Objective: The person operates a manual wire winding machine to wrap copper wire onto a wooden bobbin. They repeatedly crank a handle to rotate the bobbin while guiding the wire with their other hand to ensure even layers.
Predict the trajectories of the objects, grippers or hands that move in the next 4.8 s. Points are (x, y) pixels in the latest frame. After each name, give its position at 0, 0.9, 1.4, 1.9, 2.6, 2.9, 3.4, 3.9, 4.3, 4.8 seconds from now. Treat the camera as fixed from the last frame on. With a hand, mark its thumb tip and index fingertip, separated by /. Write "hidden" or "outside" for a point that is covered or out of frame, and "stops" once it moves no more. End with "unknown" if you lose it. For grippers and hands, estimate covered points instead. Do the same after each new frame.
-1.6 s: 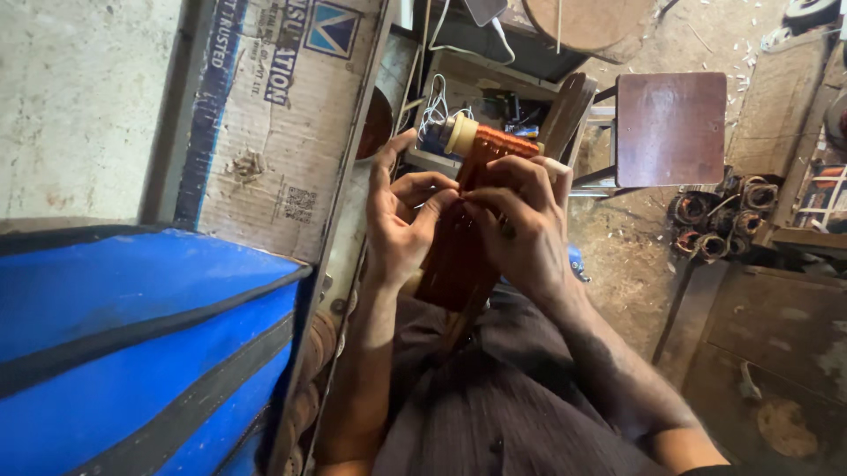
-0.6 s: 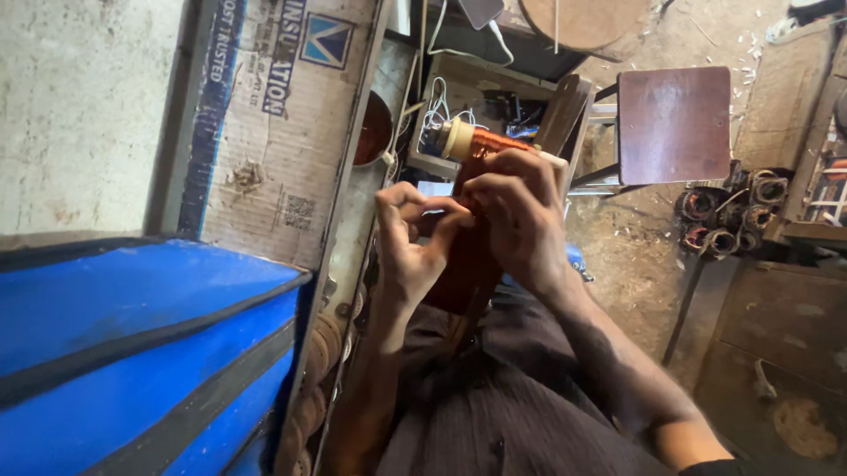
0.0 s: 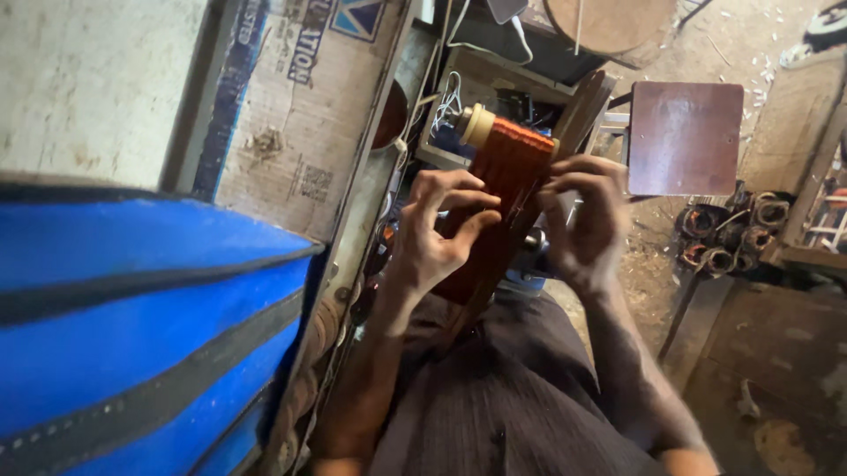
wooden bobbin wound with copper wire: (496, 212) (491, 211) (495, 189) (495, 194) (508, 179) (513, 175) (507, 176) (516, 165) (498, 194) (515, 164)
metal crank handle: hidden (581, 278) (571, 277) (582, 299) (605, 228) (576, 277) (619, 258) (573, 268) (620, 267) (578, 268)
left hand: (488, 212)/(470, 188) (422, 292)/(426, 290) (389, 350)/(399, 350) (381, 358)/(389, 364) (387, 345)/(392, 354) (383, 348)/(388, 360) (388, 334)/(388, 349) (386, 345)/(389, 358) (390, 333)/(394, 346) (388, 335)/(399, 340)
right hand: (544, 191)/(555, 184) (545, 285)/(562, 270) (538, 292)/(578, 274) (578, 317)/(588, 300) (587, 218)/(587, 209) (535, 315)/(554, 300) (649, 245)/(641, 255) (553, 284)/(569, 284) (643, 257)/(635, 260) (559, 292)/(561, 284)

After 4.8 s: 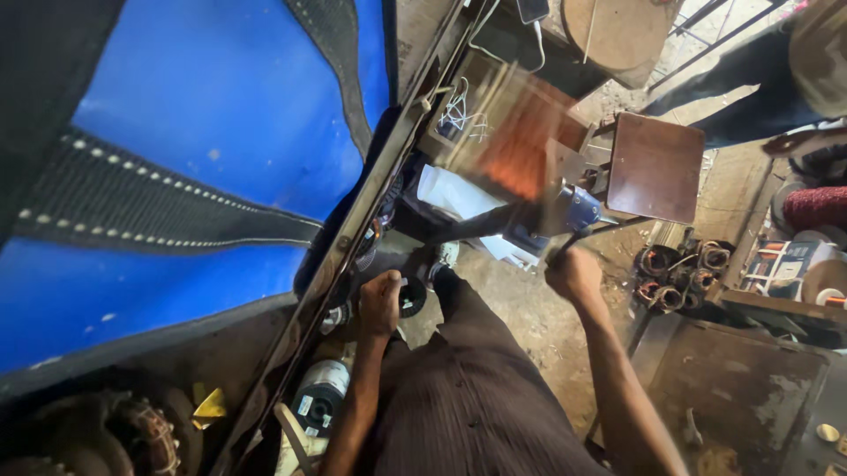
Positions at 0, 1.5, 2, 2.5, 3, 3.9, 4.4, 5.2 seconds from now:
wooden bobbin wound with copper wire: (527, 139) (522, 135) (529, 138) (495, 159) (493, 158) (505, 149) (514, 139) (522, 133)
metal crank handle: (573, 242) (594, 194) (604, 242) (573, 241) (620, 198) (608, 196) (577, 256) (571, 258)
right hand: (553, 263)/(555, 257) (578, 208)/(582, 195) (625, 240)/(622, 243) (561, 247)/(562, 246) (638, 188)/(642, 190) (630, 179)/(629, 181) (575, 274)/(577, 274) (562, 281)/(566, 277)

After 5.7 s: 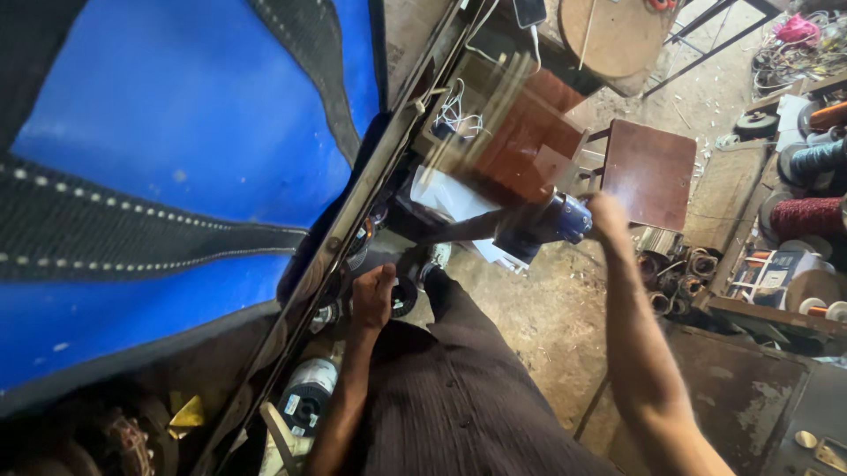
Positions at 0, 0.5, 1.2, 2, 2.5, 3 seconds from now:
wooden bobbin wound with copper wire: (523, 139) (525, 137) (512, 148) (496, 151) (481, 164) (503, 156)
metal crank handle: (590, 212) (591, 246) (569, 265) (564, 260) (584, 208) (588, 252)
right hand: (578, 208)/(576, 198) (612, 244)/(611, 247) (563, 284)/(568, 279) (554, 281)/(560, 282) (592, 194)/(588, 193) (606, 255)/(607, 254)

